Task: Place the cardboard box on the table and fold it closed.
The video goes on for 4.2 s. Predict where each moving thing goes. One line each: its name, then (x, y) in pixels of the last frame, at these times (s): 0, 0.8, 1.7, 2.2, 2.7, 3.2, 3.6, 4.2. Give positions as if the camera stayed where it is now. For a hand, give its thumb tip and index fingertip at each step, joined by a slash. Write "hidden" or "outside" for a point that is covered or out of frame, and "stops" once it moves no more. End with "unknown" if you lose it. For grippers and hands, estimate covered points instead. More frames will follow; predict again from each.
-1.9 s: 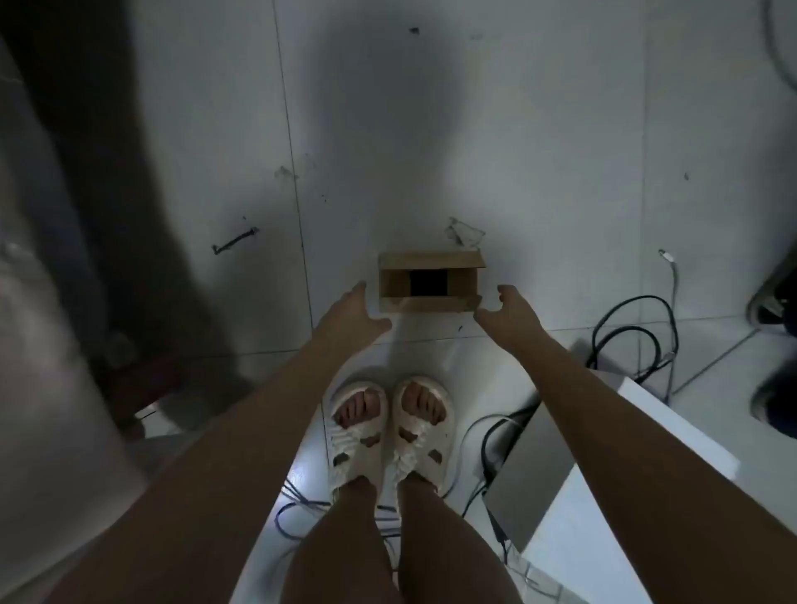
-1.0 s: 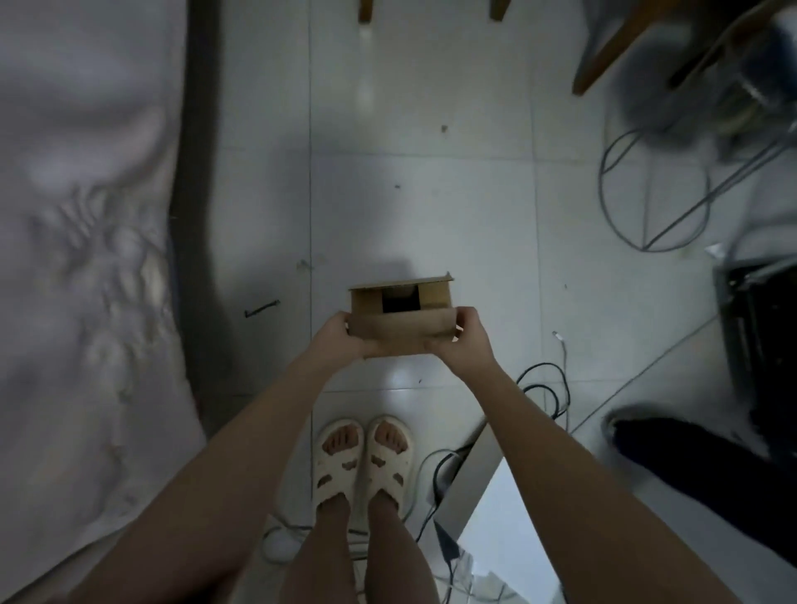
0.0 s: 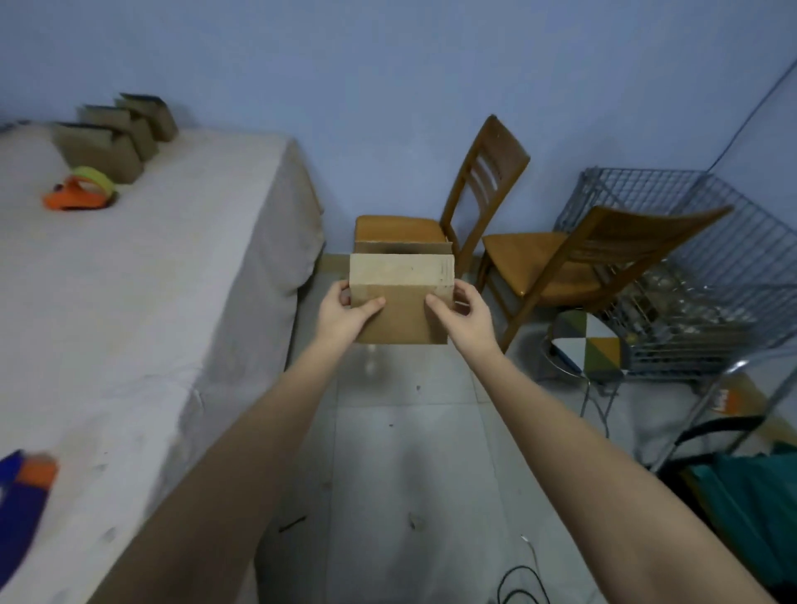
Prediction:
brown cardboard box: (401, 296) (389, 205) (357, 134) (339, 95) (300, 98) (275, 85) (260, 85) (222, 71)
left hand: (384, 299)/(356, 284) (364, 200)/(328, 174) (330, 133)/(312, 114) (319, 92)/(299, 79) (283, 96)/(265, 88) (255, 79)/(240, 77) (244, 81)/(228, 80) (218, 77)/(198, 77)
right hand: (429, 295)/(446, 279) (422, 210)/(446, 192) (387, 137)/(393, 132) (366, 98)/(368, 93) (324, 103)/(327, 94) (296, 89)/(302, 83) (279, 87)/(284, 83) (240, 67)/(237, 69)

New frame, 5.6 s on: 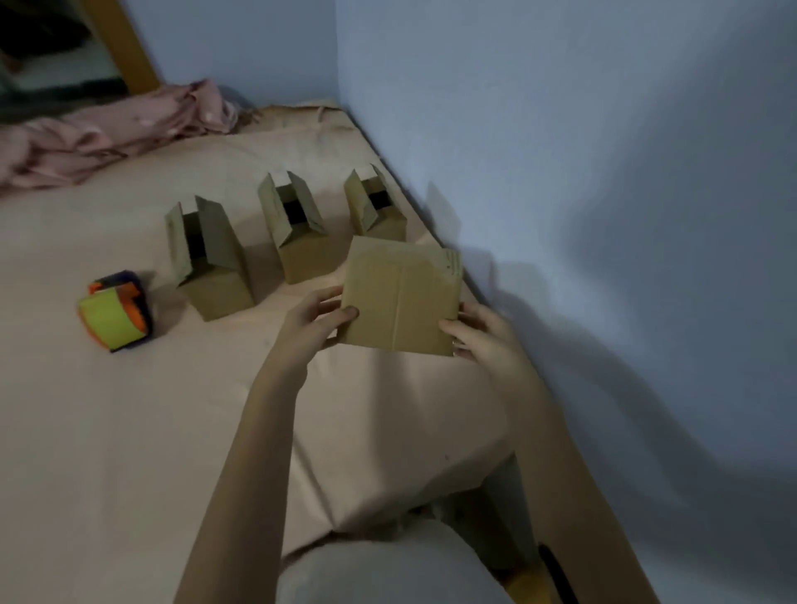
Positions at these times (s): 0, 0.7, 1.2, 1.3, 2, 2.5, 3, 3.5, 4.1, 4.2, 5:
brown cardboard box: (401, 296) (365, 333) (365, 339) (363, 340) (370, 365) (394, 404) (412, 417) (422, 435) (413, 437) (414, 442) (407, 430)
left hand: (354, 310)/(346, 288) (339, 359)/(315, 350) (339, 374)/(317, 361) (339, 378)/(316, 361) (338, 405)/(324, 379) (372, 448)/(343, 421) (380, 459)/(363, 442) (383, 460)/(354, 440) (381, 468)/(359, 445) (378, 468)/(359, 446) (360, 424)/(334, 407)
right hand: (440, 319)/(445, 306) (407, 341)/(405, 320) (405, 343)/(404, 323) (406, 344)/(406, 328) (413, 358)/(410, 364) (440, 405)/(430, 380) (459, 410)/(446, 387) (478, 412)/(462, 387) (452, 414)/(437, 389) (451, 417)/(442, 399) (444, 403)/(451, 356)

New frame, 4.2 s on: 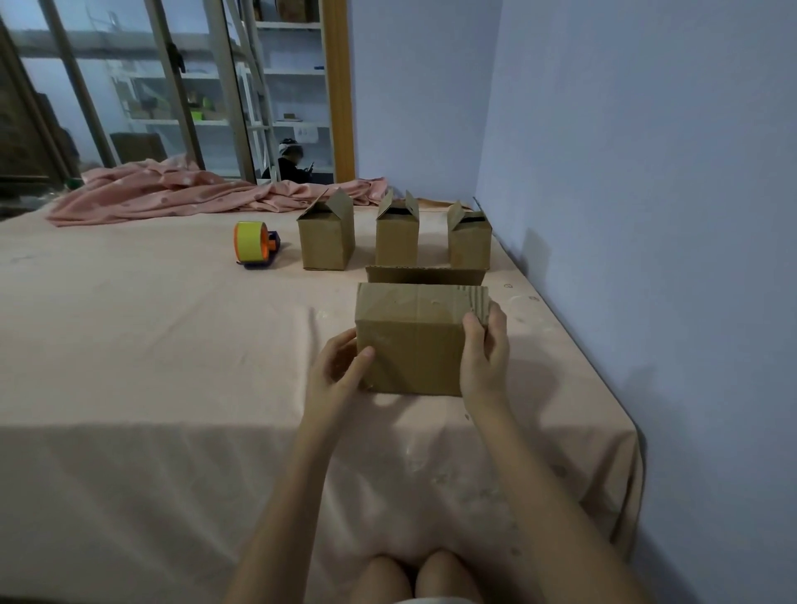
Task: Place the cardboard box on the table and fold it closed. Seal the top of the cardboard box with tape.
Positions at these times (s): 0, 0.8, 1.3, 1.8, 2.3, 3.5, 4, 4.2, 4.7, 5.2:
brown cardboard box: (420, 338) (420, 337) (419, 337) (403, 333) (358, 314) (214, 286) (216, 282) (211, 281) (208, 288) (247, 305)
blue and orange tape dispenser with yellow tape: (255, 244) (255, 244) (255, 244) (255, 244) (255, 244) (255, 244) (255, 244) (255, 244) (246, 246) (306, 185)
left hand: (372, 347)/(365, 326) (374, 302)/(358, 261) (375, 306)/(389, 293) (388, 321)/(372, 290) (344, 299)/(331, 275) (203, 277)/(181, 264) (207, 276)/(184, 264) (201, 274)/(178, 263) (191, 282)/(171, 273) (229, 299)/(215, 284)
right hand: (466, 309)/(463, 293) (466, 312)/(488, 273) (468, 312)/(456, 295) (456, 303)/(443, 291) (407, 284)/(400, 275) (257, 254)/(247, 249) unknown

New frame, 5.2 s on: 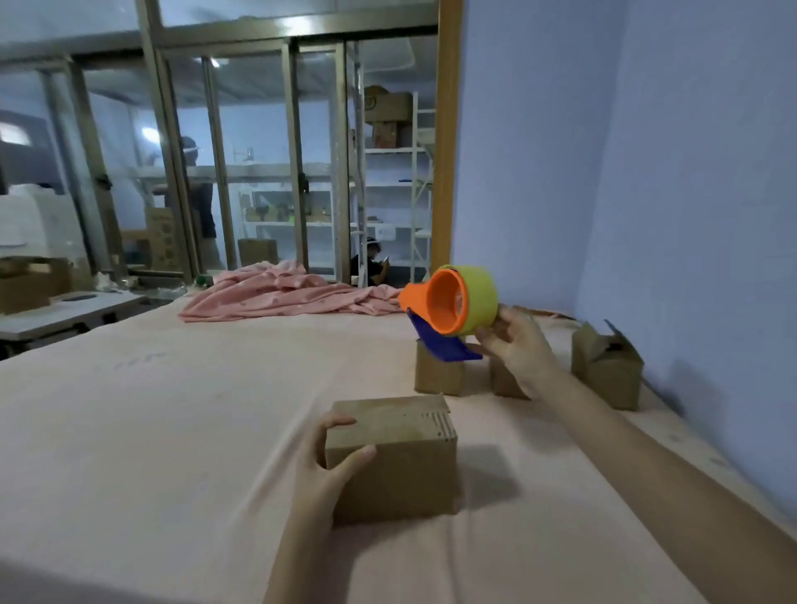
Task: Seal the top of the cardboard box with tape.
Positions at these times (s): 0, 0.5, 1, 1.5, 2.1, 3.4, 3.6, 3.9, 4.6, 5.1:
brown cardboard box: (392, 458) (626, 553) (712, 568) (709, 565) (759, 589) stops
blue and orange tape dispenser with yellow tape: (450, 309) (654, 313) (778, 398) (762, 402) (711, 392) (687, 382) (669, 380) (679, 375) (678, 379) (676, 391)
left hand: (377, 452)/(355, 424) (584, 523)/(540, 474) (611, 451)/(588, 450) (616, 432)/(626, 435) (669, 418)/(650, 429) (595, 405)/(620, 431) (591, 398)/(611, 421) (604, 395)/(630, 423) (597, 409)/(611, 425) (610, 420)/(608, 444)
right hand: (470, 330)/(466, 311) (751, 340)/(718, 318) outside outside outside/(770, 364) (761, 352)/(764, 370) (695, 370)/(722, 361) (717, 375)/(731, 359) (735, 361)/(754, 365) (734, 367)/(739, 374)

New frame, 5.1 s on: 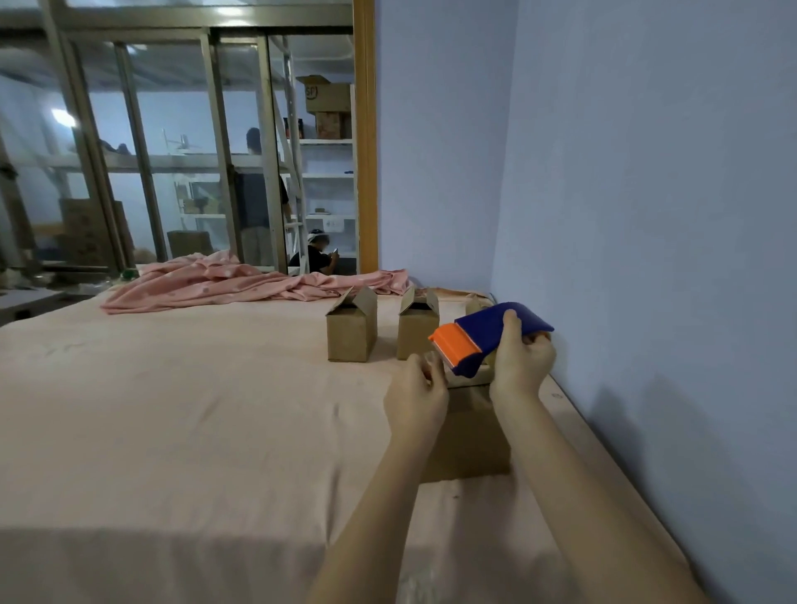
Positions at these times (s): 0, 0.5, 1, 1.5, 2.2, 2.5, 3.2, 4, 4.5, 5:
blue and orange tape dispenser with yellow tape: (493, 336) (505, 324) (512, 332) (518, 330) (517, 322) (541, 308) (544, 340) (518, 340) (521, 347) (522, 352)
left hand: (435, 356)/(433, 374) (433, 356)/(433, 376) (441, 338)/(417, 354) (434, 331)/(444, 350) (435, 343)/(439, 369) (421, 349)/(425, 376) (421, 351)/(427, 375) (410, 351)/(418, 370) (404, 342)/(410, 370) (416, 355)/(413, 372)
right hand: (510, 312)/(521, 318) (523, 299)/(530, 306) (533, 312)/(544, 321) (539, 312)/(551, 320) (540, 300)/(547, 306) (565, 284)/(570, 290) (549, 311)/(575, 315) (504, 315)/(534, 312) (503, 327)/(541, 321) (512, 328)/(543, 327)

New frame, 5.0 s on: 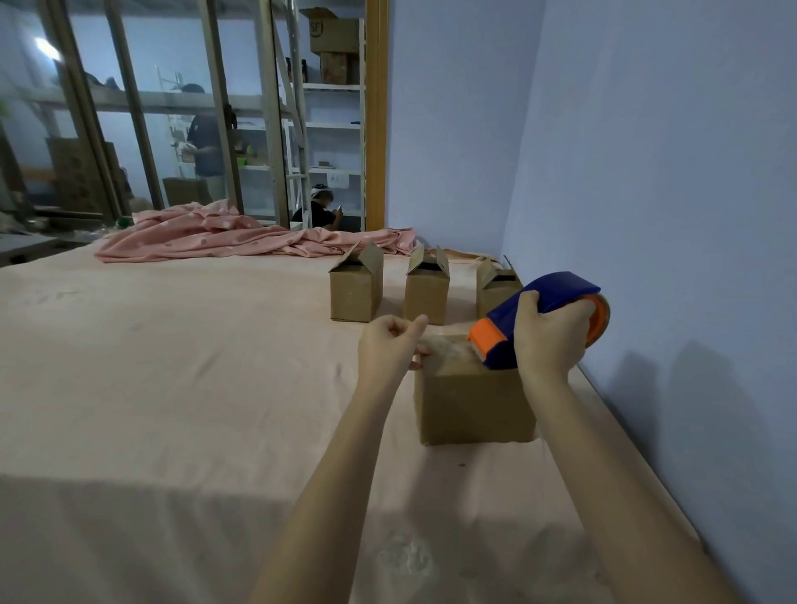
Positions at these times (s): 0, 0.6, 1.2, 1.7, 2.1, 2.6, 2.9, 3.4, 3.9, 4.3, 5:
brown cardboard box: (474, 389) (474, 389) (474, 389) (474, 389) (479, 387) (479, 385) (478, 397) (417, 424) (417, 420) (418, 416) (422, 417)
blue and orange tape dispenser with yellow tape: (540, 318) (563, 274) (526, 292) (515, 281) (528, 292) (526, 288) (528, 293) (485, 310) (483, 315) (489, 318) (512, 329)
left hand: (425, 316)/(421, 334) (429, 321)/(418, 338) (423, 320)/(418, 340) (401, 330)/(405, 362) (403, 344)/(408, 375) (481, 349)/(444, 322) (472, 389)/(451, 341) (408, 409)/(395, 345) (446, 405)/(408, 352) (465, 409)/(409, 332) (466, 415)/(412, 337)
right hand: (531, 291)/(565, 291) (564, 247)/(590, 247) (492, 277)/(526, 266) (472, 276)/(505, 258) (498, 278)/(533, 265) (497, 272)/(530, 261) (498, 273)/(526, 268) (444, 297)/(483, 279) (440, 304)/(486, 277) (451, 299)/(501, 278) (499, 305)/(551, 302)

